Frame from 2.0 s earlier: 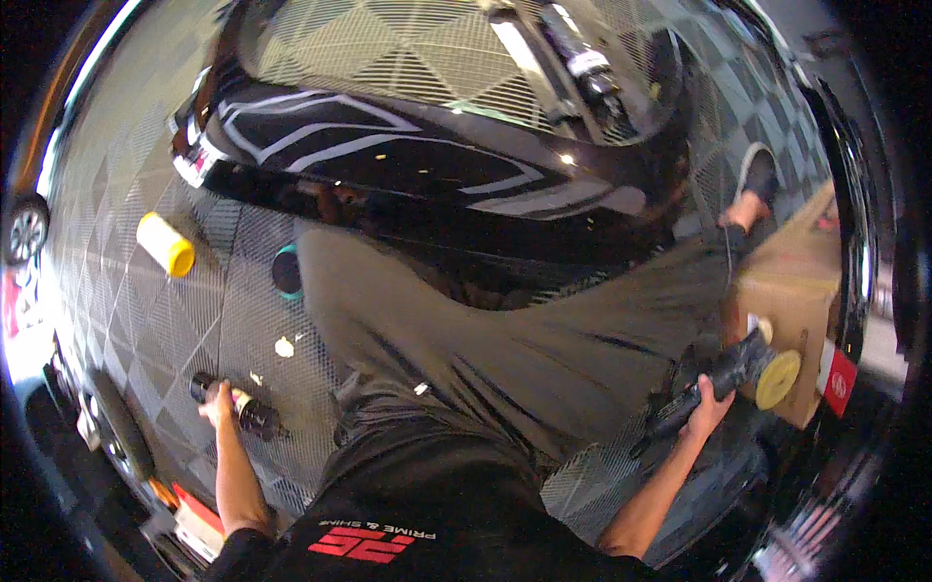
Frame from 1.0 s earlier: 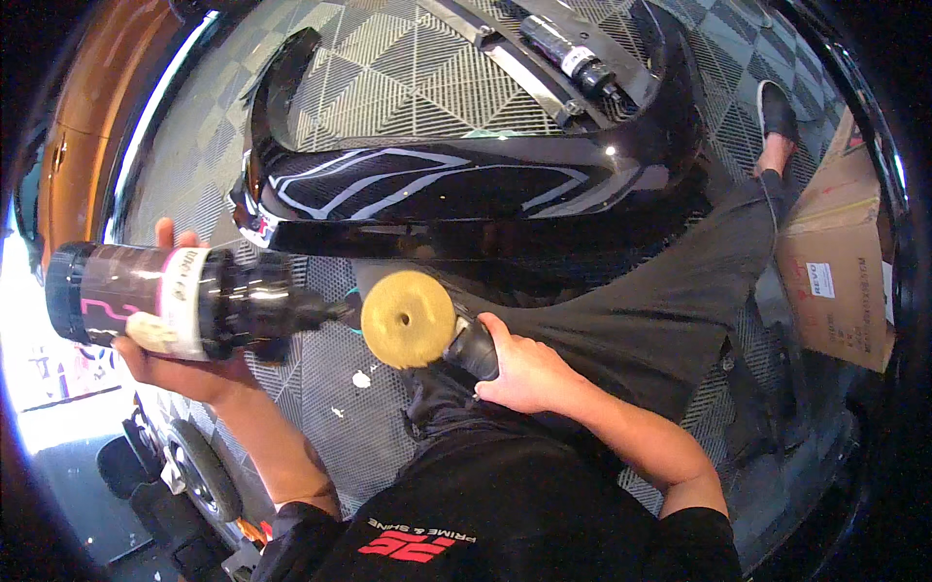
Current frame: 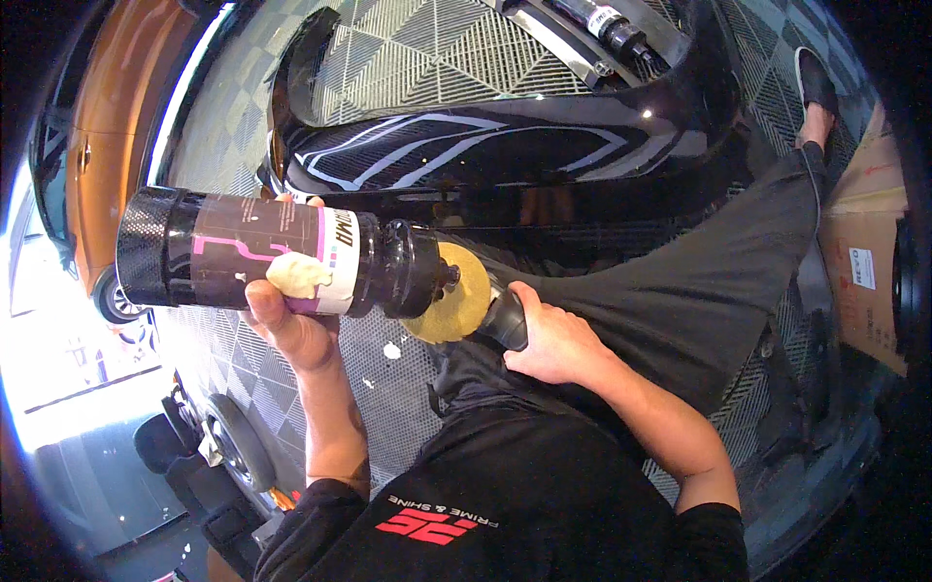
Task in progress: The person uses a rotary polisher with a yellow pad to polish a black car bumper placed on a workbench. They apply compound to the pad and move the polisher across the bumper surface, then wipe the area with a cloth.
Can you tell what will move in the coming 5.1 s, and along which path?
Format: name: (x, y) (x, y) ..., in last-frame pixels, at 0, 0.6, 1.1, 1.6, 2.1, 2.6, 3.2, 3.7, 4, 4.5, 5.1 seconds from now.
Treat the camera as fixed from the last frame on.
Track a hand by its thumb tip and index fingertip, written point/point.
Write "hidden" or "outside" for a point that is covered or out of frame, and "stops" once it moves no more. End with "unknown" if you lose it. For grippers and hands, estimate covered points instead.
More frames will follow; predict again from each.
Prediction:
black polisher with yellow pad: (495, 313) (498, 312) (499, 312) (502, 312) (493, 311) (479, 309) (502, 318) (527, 328) (513, 333) (508, 326) (511, 321)
black compound bottle with pink label: (280, 256) (281, 271) (260, 310) (243, 302) (244, 257) (266, 346) (353, 397) (344, 392) stops
left hand: (241, 294)/(262, 212) (264, 321)/(256, 226) (239, 354)/(237, 263) (217, 339)/(208, 259) (212, 282)/(213, 240) (255, 329)/(252, 327) (347, 376)/(328, 392) (398, 335)/(356, 259) (463, 344)/(429, 243) (443, 331)/(435, 267) (472, 326)/(445, 250)

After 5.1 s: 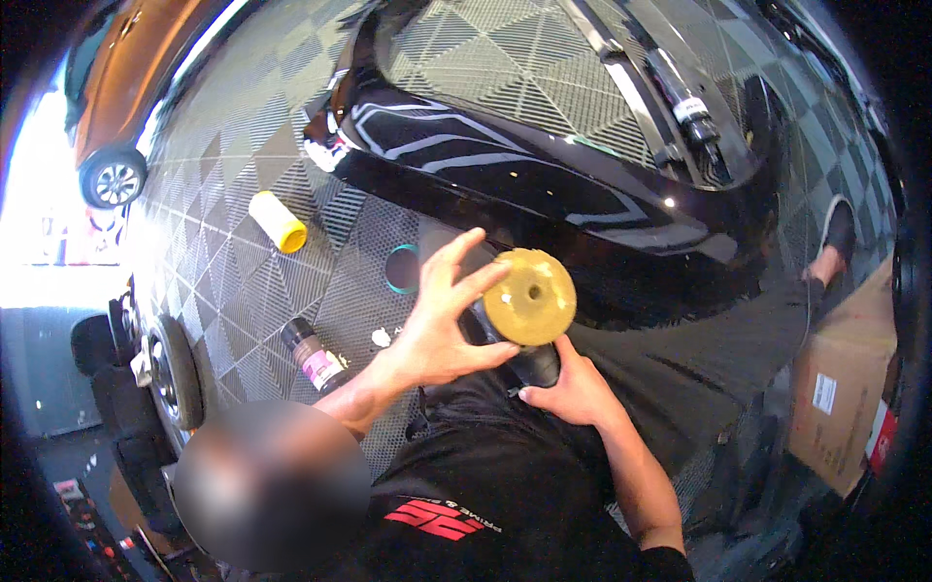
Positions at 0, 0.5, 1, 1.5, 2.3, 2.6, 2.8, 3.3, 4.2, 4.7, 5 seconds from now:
black polisher with yellow pad: (533, 351) (528, 348) (531, 348) (533, 348) (472, 328) (402, 315) (392, 304) (380, 264) (377, 223) (346, 221) (353, 227)
left hand: (502, 346)/(508, 268) (511, 339)/(527, 272) (519, 339)/(525, 272) (535, 336)/(518, 278) (386, 307)/(357, 237) (316, 276)/(318, 240) (313, 262)/(308, 242) (304, 213)/(302, 213) (299, 190)/(292, 191) (271, 165)/(263, 158) (281, 164)/(274, 156)
right hand: (524, 392)/(548, 326) (527, 391)/(551, 325) (533, 389)/(550, 327) (539, 392)/(551, 334) (473, 391)/(478, 319) (419, 323)/(419, 352) (402, 299)/(404, 337) (373, 295)/(394, 282) (363, 235)/(382, 243) (334, 235)/(343, 229) (346, 254)/(355, 239)

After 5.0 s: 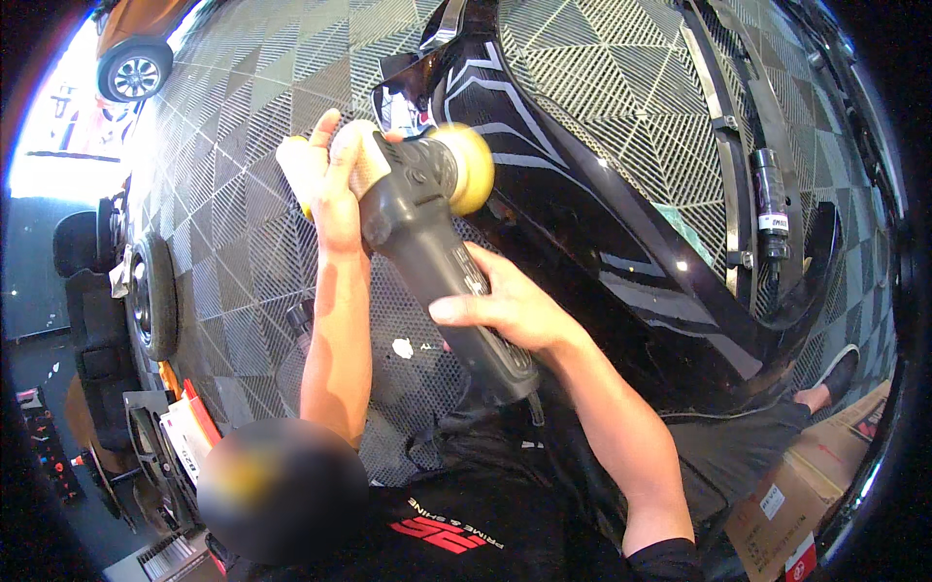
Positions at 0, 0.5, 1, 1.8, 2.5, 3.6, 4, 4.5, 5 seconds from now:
black polisher with yellow pad: (433, 259) (448, 287) (431, 237) (428, 240) (419, 240) (454, 295) (443, 273) (432, 252) (434, 262)
left hand: (348, 136)/(336, 116) (375, 173)/(362, 141) (351, 118)/(342, 99) (356, 124)/(344, 105) (342, 130)/(334, 112) (404, 187)/(382, 153) (389, 160)/(367, 132) (360, 139)/(350, 115) (360, 144)/(348, 117)
right hand: (432, 313)/(429, 271) (444, 366)/(444, 295) (425, 300)/(421, 241) (422, 299)/(421, 250) (417, 295)/(415, 254) (462, 378)/(458, 310) (452, 354)/(448, 288) (433, 317)/(428, 262) (434, 328)/(430, 265)

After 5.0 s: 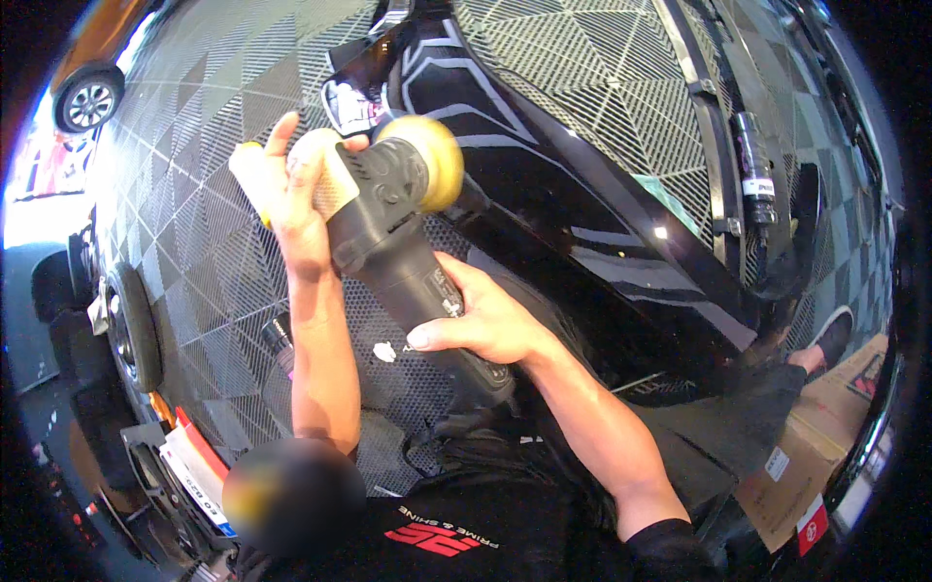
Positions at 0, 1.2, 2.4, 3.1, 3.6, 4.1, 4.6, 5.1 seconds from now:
black polisher with yellow pad: (402, 268) (473, 332) (719, 387) (774, 378) (782, 375) (776, 372) (765, 379) (739, 390)
left hand: (305, 148)/(291, 118) (367, 251)/(350, 199) (769, 290)/(776, 230) (821, 309)/(824, 278) (829, 308)/(829, 284) (823, 301)/(824, 271) (817, 311)/(817, 277) (805, 311)/(805, 271)
right hand: (411, 341)/(399, 269) (489, 410)/(481, 320) (712, 434)/(690, 384) (765, 439)/(765, 389) (782, 423)/(783, 381) (771, 429)/(776, 383) (748, 439)/(758, 387) (703, 453)/(730, 392)

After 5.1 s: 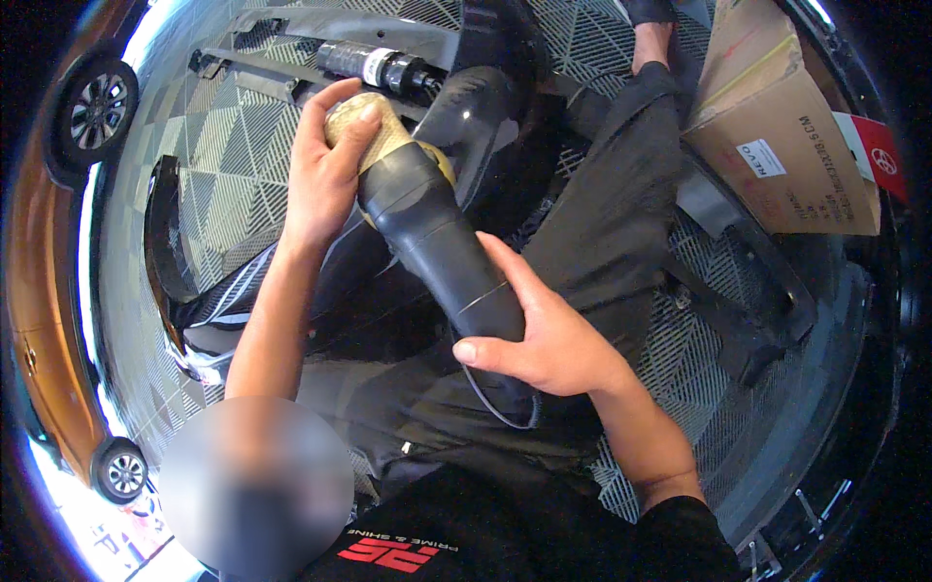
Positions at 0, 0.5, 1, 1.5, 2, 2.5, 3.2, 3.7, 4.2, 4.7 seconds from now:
black polisher with yellow pad: (435, 250) (536, 192) (567, 153) (556, 117) (549, 112) (503, 141) (429, 215) (557, 153) (557, 175) (510, 238)
left hand: (377, 107)/(363, 84) (533, 62)/(508, 42) (566, 35)/(548, 25) outside outside/(517, 9) (468, 14)/(463, 13) (370, 74)/(369, 65) (564, 35)/(545, 25) (584, 61)/(566, 49) (549, 114)/(532, 87)
right hand: (460, 352)/(484, 239) (528, 282)/(535, 221) (578, 197)/(563, 180) (609, 141)/(565, 108) (597, 142)/(556, 110) (545, 211)/(533, 149) (466, 323)/(481, 224) (562, 227)/(567, 175) (544, 260)/(561, 205) (473, 347)/(498, 301)

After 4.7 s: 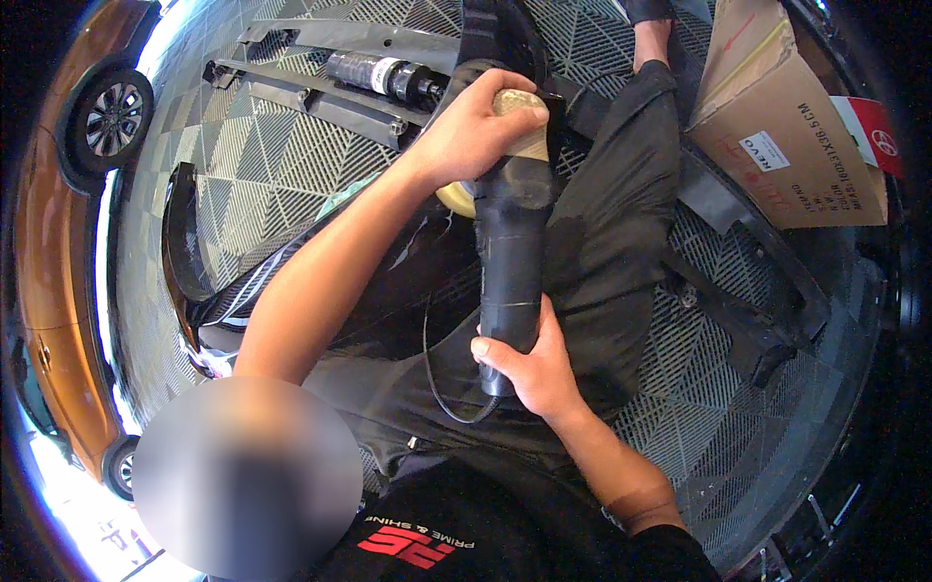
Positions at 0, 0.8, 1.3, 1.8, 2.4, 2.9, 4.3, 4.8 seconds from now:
black polisher with yellow pad: (511, 236) (414, 291) (491, 232) (570, 157) (571, 145) (549, 170) (453, 271) (412, 299)
left hand: (545, 114)/(529, 89) (381, 164)/(378, 134) (503, 100)/(490, 83) (580, 48)/(568, 46) (570, 34)/(564, 37) (556, 50)/(545, 42) (459, 140)/(451, 119) (390, 177)/(386, 151)
right hand: (476, 342)/(502, 299) (413, 396)/(448, 320) (482, 343)/(498, 286) (597, 215)/(570, 190) (597, 185)/(576, 160) (560, 240)/(563, 188) (440, 379)/(463, 317) (417, 405)/(446, 338)

